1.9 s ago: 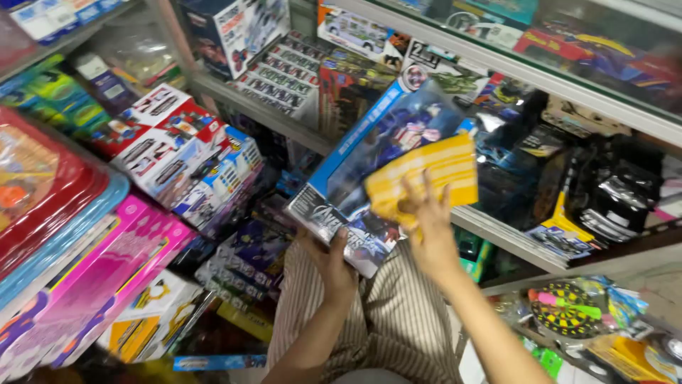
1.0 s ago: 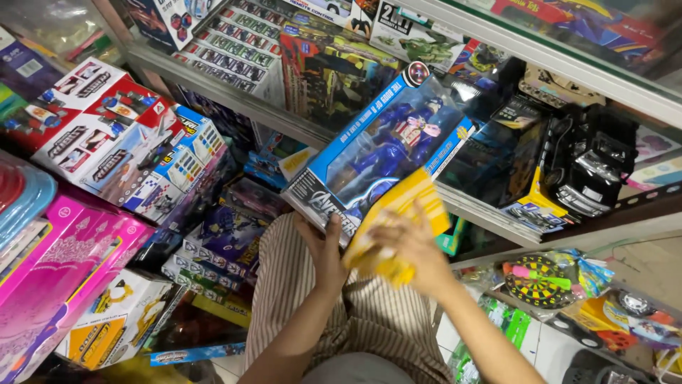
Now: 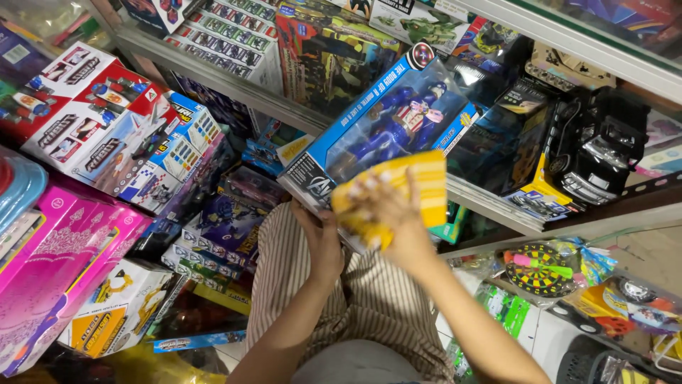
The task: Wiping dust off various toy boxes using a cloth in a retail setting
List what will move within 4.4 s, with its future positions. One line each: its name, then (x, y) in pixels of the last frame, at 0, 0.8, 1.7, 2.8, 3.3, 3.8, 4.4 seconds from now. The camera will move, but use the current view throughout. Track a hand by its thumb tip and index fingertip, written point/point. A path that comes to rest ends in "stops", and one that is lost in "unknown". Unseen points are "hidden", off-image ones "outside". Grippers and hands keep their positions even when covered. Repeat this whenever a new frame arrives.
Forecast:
blue Avengers action figure box: (378, 137) (382, 140) (397, 127) (390, 138) (396, 136) (396, 127) (362, 121)
yellow checked cloth: (392, 197) (375, 237) (387, 197) (440, 123) (424, 138) (372, 187) (341, 189)
left hand: (329, 198)/(293, 187) (313, 207)/(305, 189) (362, 237)/(308, 171) (367, 248)/(308, 184) (367, 248)/(311, 181) (349, 246)/(316, 183) (312, 228)/(279, 173)
right hand: (354, 226)/(353, 203) (342, 280)/(335, 237) (356, 242)/(350, 204) (391, 119)/(399, 87) (372, 147)/(388, 112) (333, 218)/(325, 191) (297, 221)/(291, 188)

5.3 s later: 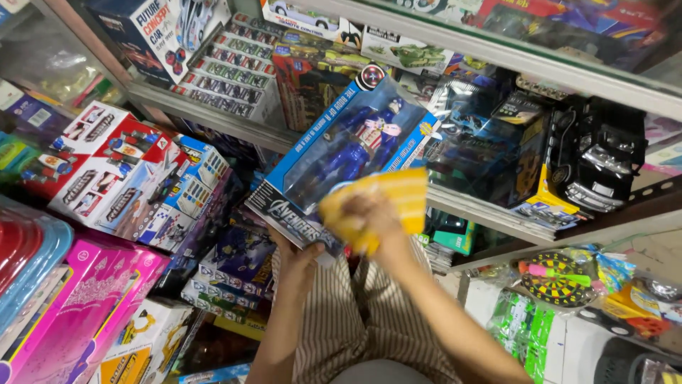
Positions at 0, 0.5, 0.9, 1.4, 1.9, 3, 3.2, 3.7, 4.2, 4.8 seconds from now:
blue Avengers action figure box: (343, 158) (337, 159) (338, 161) (337, 158) (332, 165) (383, 143) (393, 142) (387, 146) (385, 138) (374, 136)
yellow checked cloth: (378, 208) (400, 186) (426, 156) (384, 198) (424, 129) (410, 177) (379, 223) (439, 129) (375, 201) (466, 123)
left hand: (323, 244)/(266, 219) (318, 237)/(270, 221) (322, 236)/(273, 215) (317, 235)/(272, 222) (316, 241)/(271, 225) (344, 234)/(317, 184) (341, 235)/(319, 195) (337, 230)/(323, 189) (338, 213)/(289, 166) (335, 204)/(294, 163)
right hand: (357, 224)/(346, 231) (360, 198)/(369, 178) (413, 151)/(411, 125) (350, 212)/(349, 194) (399, 135)/(377, 106) (377, 219)/(358, 168) (365, 294)/(328, 231) (432, 120)/(431, 103) (346, 230)/(334, 188) (486, 77)/(495, 69)

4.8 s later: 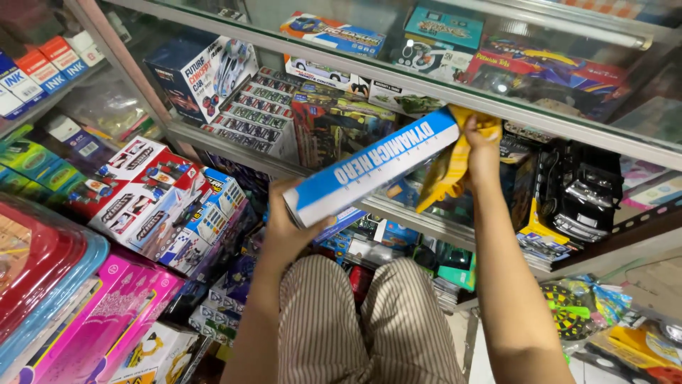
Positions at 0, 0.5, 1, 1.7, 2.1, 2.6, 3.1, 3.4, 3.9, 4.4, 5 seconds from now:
blue Avengers action figure box: (373, 165) (367, 155) (362, 162) (388, 161) (394, 165) (389, 158) (391, 166) (445, 172) (416, 183) (405, 182) (408, 167)
yellow checked cloth: (456, 158) (470, 178) (465, 201) (492, 175) (467, 205) (436, 209) (489, 183) (510, 198) (470, 200) (408, 208) (460, 179)
left hand: (337, 221)/(303, 185) (343, 186)/(334, 127) (434, 181)/(426, 132) (403, 197)/(376, 130) (390, 209)/(369, 148) (384, 211)/(364, 151) (381, 219)/(359, 159) (404, 190)/(379, 142) (367, 219)/(360, 162) (389, 242)/(354, 178) (376, 226)/(344, 180)
right hand: (470, 119)/(479, 113) (485, 155)/(479, 160) (476, 178)/(476, 178) (463, 179)/(481, 138) (421, 249)/(420, 191) (389, 255)/(387, 194) (495, 174)/(514, 166) (534, 195)/(517, 177) (444, 216)/(444, 159) (362, 229)/(364, 186) (431, 185)/(431, 160)

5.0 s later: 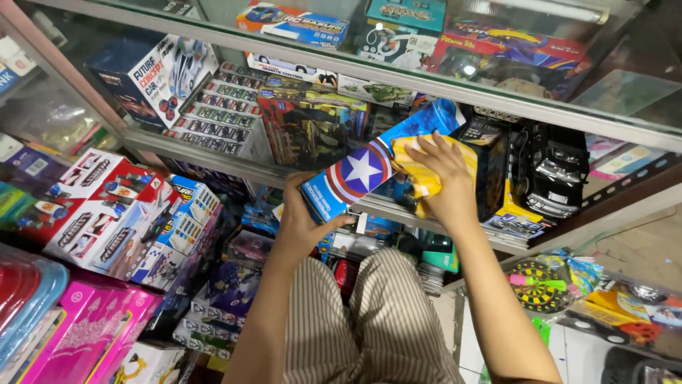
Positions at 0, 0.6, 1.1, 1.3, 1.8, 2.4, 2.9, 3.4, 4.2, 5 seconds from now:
blue Avengers action figure box: (382, 160) (380, 157) (382, 155) (384, 164) (381, 166) (347, 180) (353, 185) (340, 190) (355, 187) (345, 181)
yellow checked cloth: (435, 169) (409, 184) (344, 210) (384, 196) (446, 152) (441, 170) (450, 189) (461, 170) (378, 192) (433, 162)
left hand: (354, 223)/(316, 178) (340, 212)/(314, 176) (333, 220)/(309, 181) (331, 225)/(308, 189) (339, 221)/(315, 187) (294, 226)/(275, 186) (266, 198)/(266, 174) (289, 222)/(251, 186) (303, 217)/(275, 196) (299, 215)/(274, 194)
right hand: (406, 177)/(404, 151) (376, 207)/(377, 183) (308, 257)/(297, 207) (339, 226)/(340, 189) (412, 169)/(432, 124) (428, 171)/(452, 127) (467, 166)/(459, 170) (454, 163)/(465, 151) (341, 197)/(333, 176) (405, 147)/(412, 136)

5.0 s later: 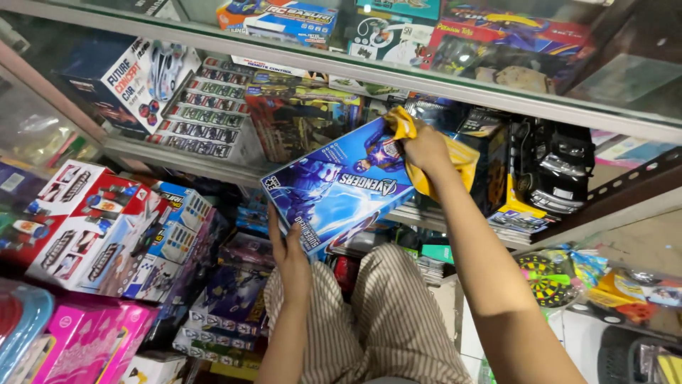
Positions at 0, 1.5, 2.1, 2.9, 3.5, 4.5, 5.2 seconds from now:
blue Avengers action figure box: (346, 183) (369, 173) (346, 189) (282, 179) (290, 190) (246, 170) (239, 174)
yellow checked cloth: (435, 155) (336, 210) (435, 152) (445, 181) stops
left hand: (300, 223)/(271, 201) (299, 231)/(278, 215) (278, 211)/(253, 187) (209, 237)/(185, 218) (211, 257)/(181, 232) (277, 236)/(186, 236) (233, 252)/(165, 249)
right hand: (405, 141)/(411, 128) (299, 234)/(284, 190) (418, 146)/(423, 143) (401, 170)/(433, 128) (409, 179)/(366, 177) (270, 279)/(273, 233) (274, 249)/(296, 208)

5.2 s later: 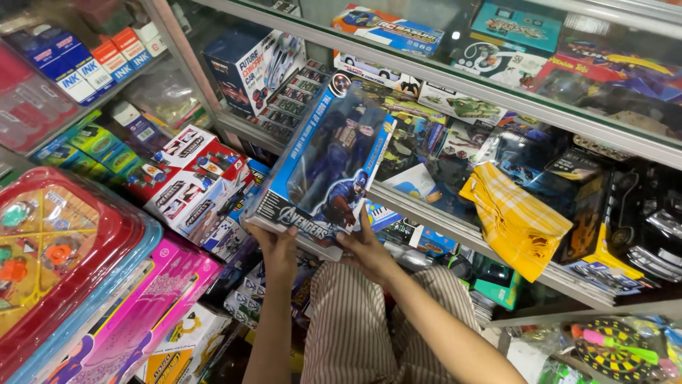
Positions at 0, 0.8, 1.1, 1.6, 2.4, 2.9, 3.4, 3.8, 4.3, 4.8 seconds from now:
blue Avengers action figure box: (323, 162) (288, 159) (206, 153) (165, 158) (170, 150) (208, 96) (239, 63) (251, 48) (246, 38) (250, 33)
Future Concept Car box: (254, 66) (254, 66) (254, 66) (245, 65) (261, 72) (284, 84) (286, 73) (286, 69) (280, 58) (295, 48)
left hand: (303, 229)/(250, 213) (283, 228)/(214, 229) (212, 239)/(150, 237) (203, 231)/(133, 238) (207, 231)/(141, 235) (241, 170)/(185, 157) (248, 122)/(202, 97) (253, 101)/(203, 74) (248, 87)/(219, 71) (282, 103)/(238, 76)
right hand: (339, 234)/(364, 204) (308, 232)/(332, 194) (292, 196)/(289, 175) (249, 104)/(244, 69) (278, 81)/(278, 66) (285, 100)/(293, 91) (278, 107)/(305, 58) (276, 109)/(300, 60) (268, 96)/(288, 48) (290, 82)/(312, 46)

